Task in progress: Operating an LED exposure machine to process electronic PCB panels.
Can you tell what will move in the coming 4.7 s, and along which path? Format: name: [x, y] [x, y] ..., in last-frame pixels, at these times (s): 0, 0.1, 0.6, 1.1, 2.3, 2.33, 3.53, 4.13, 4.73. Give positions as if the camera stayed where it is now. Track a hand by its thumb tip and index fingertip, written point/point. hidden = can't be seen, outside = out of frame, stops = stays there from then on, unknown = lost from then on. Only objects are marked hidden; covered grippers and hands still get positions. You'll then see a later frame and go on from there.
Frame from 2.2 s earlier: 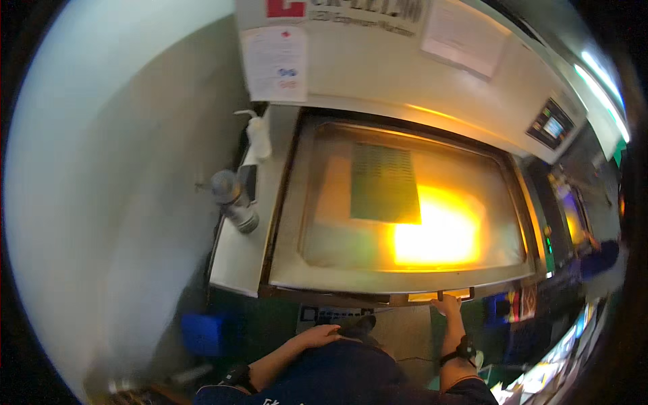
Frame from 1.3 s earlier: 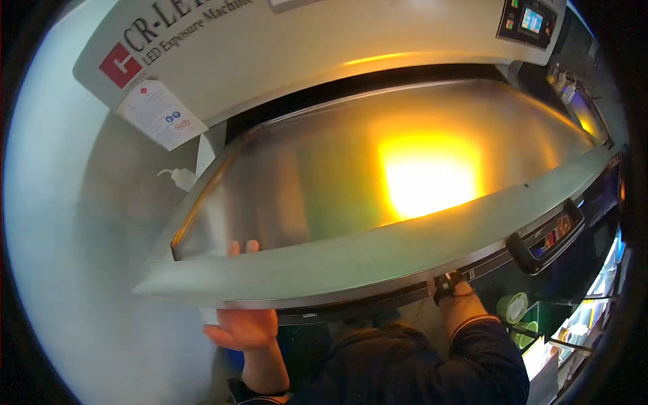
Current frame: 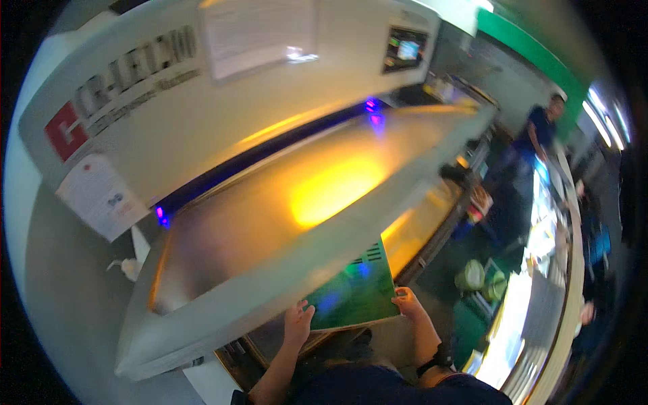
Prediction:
green PCB panel with dark slots: [352, 289] [360, 283] [473, 341] outside hidden hidden hidden hidden hidden
green patterned PCB panel: hidden hidden hidden hidden outside outside [313, 252] [294, 269] [287, 258]
exposure frame with clear hinged lid: [309, 218] [309, 218] [309, 218] [309, 218] [309, 218] [309, 218] [309, 218] [309, 218] [361, 223]
left hand: [311, 307]/[304, 295] [326, 314]/[319, 302] [412, 320]/[419, 300] [449, 375]/[460, 361] [488, 349]/[485, 351] [496, 346]/[491, 351] [306, 299]/[285, 285] [294, 297]/[281, 284] [402, 310]/[399, 289]
right hand: [391, 296]/[393, 296] [392, 311]/[388, 314] [447, 382]/[439, 383] outside outside outside [451, 363]/[437, 365] [447, 242]/[457, 224] [443, 252]/[446, 242]

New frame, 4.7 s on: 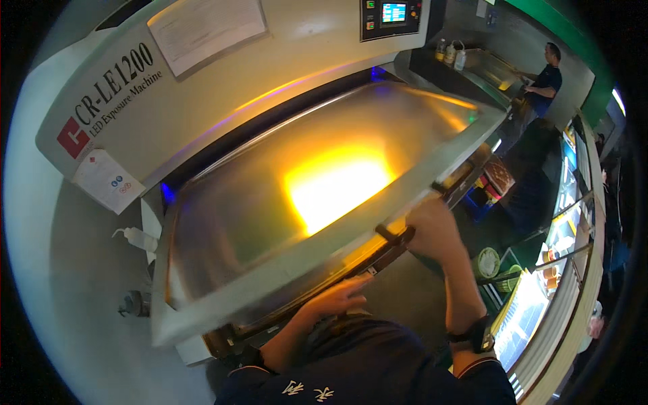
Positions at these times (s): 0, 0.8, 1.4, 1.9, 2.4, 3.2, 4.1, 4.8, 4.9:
green patterned PCB panel: [268, 230] [257, 214] stops
exposure frame with clear hinged lid: [319, 197] [323, 206] [329, 212] stops
yellow squeegee: hidden hidden hidden hidden hidden [464, 272] [311, 281] [222, 171] [222, 171]
left hand: [361, 297]/[365, 274] [323, 270]/[314, 251] [348, 271]/[335, 254] [359, 263]/[347, 252] [370, 267]/[357, 257] unknown
right hand: [409, 241]/[413, 229] [439, 207]/[456, 181] unknown

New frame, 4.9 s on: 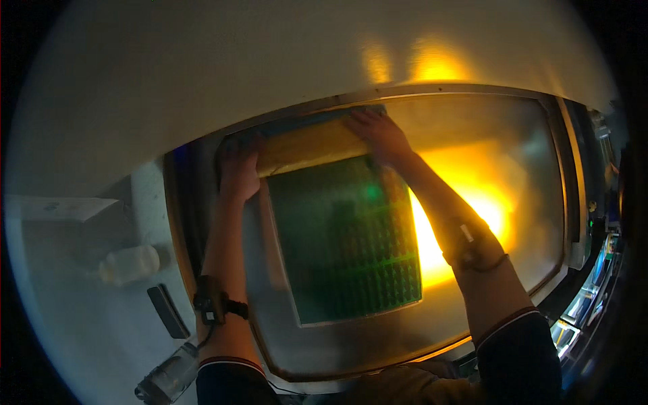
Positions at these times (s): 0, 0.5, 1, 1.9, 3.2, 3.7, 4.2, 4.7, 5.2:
yellow squeegee: [306, 141] [379, 341] [401, 338] [365, 176] [446, 292] [361, 312] [367, 158] [430, 320] [441, 318]
left hand: [251, 174]/[260, 143] [331, 369]/[343, 347] [355, 363]/[366, 343] [308, 204]/[317, 171] [407, 348]/[409, 324] [306, 342]/[305, 324] [346, 216]/[335, 200] [382, 341]/[396, 320] [417, 356]/[411, 341]
right hand: [371, 148]/[348, 118] [427, 348]/[416, 337] [445, 336]/[439, 327] [425, 178]/[405, 159] [572, 233]/[583, 227] [470, 347]/[486, 333] [462, 353]/[481, 337] [471, 325]/[479, 308] [477, 307]/[472, 302]

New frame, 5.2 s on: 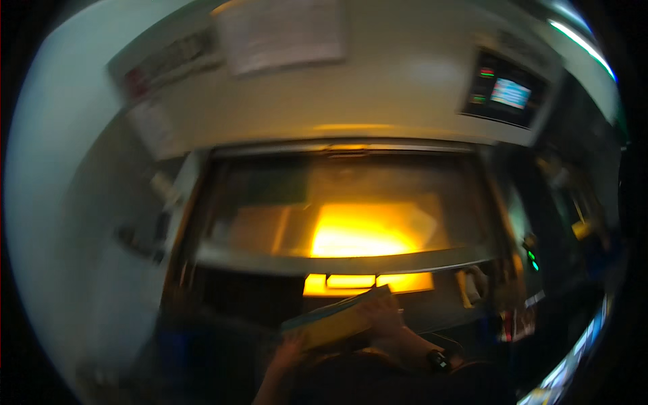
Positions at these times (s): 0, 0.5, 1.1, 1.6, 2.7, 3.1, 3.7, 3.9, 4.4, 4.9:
black PCB panel: hidden hidden [257, 185] [256, 221] [267, 235] [275, 219] [267, 251] [281, 266] outside outside
exposure frame with clear hinged lid: [346, 149] [346, 149] [318, 204] [323, 228] [360, 191] [341, 154] stops
yellow squeegee: [334, 320] [370, 308] [389, 309] stops
left hand: [307, 353]/[302, 331] [296, 397]/[285, 386] [249, 380]/[242, 369] [223, 346]/[226, 336] [242, 252]/[218, 236] [240, 254]/[218, 241] [238, 312]/[237, 285] [230, 305]/[232, 283] [265, 332]/[275, 312] outside
right hand: [368, 316]/[362, 308] [404, 312]/[400, 296] [343, 292]/[349, 279] [346, 349]/[371, 339] [293, 267]/[321, 288] [320, 235]/[329, 213] [313, 282]/[323, 290] [295, 309]/[312, 316] outside outside

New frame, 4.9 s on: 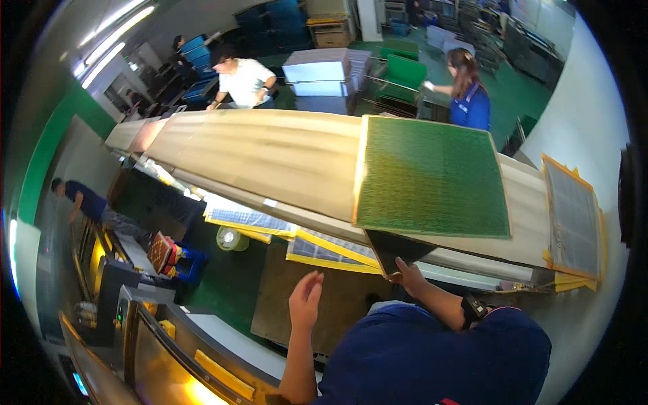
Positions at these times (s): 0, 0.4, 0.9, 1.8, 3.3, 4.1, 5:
black PCB panel: [397, 250] [393, 265] [412, 235] hidden hidden hidden hidden
green patterned PCB panel: [430, 177] [430, 183] [226, 301] outside outside stops
exposure frame with clear hinged lid: [96, 370] [96, 370] [96, 370] [96, 370] outside outside outside
left hand: [316, 285]/[316, 275] [348, 231]/[353, 240] [220, 381]/[219, 372] outside outside outside outside
right hand: [399, 259]/[392, 266] [384, 273]/[377, 281] [349, 312]/[347, 313] outside [259, 377]/[250, 370] [266, 370]/[266, 369] [241, 316]/[236, 321]

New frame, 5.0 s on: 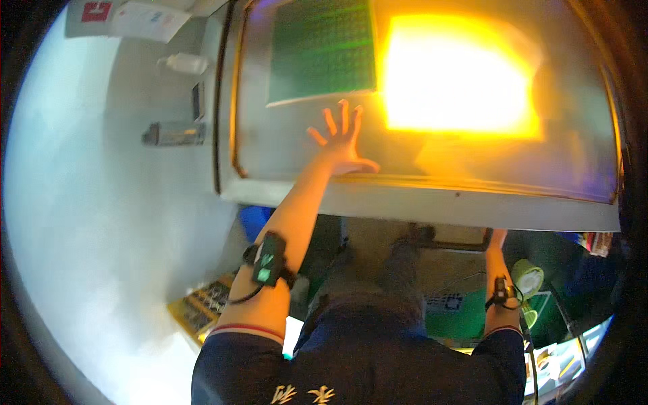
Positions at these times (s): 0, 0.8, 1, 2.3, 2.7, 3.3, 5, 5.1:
yellow squeegee: hidden [404, 277] [377, 229] [292, 1] [311, 159] [358, 100] [417, 165] [422, 167]
left hand: [370, 177]/[348, 113] [369, 260]/[392, 229] [325, 239]/[334, 202] [253, 27]/[261, 4] [265, 159]/[275, 137] [297, 118]/[307, 94] [346, 196]/[359, 167] [351, 197]/[363, 166]
right hand: [479, 222]/[484, 210] [469, 304]/[463, 289] [443, 254]/[426, 233] outside [365, 158]/[352, 135] [416, 111]/[395, 89] [519, 196]/[532, 169] [547, 207]/[563, 189]

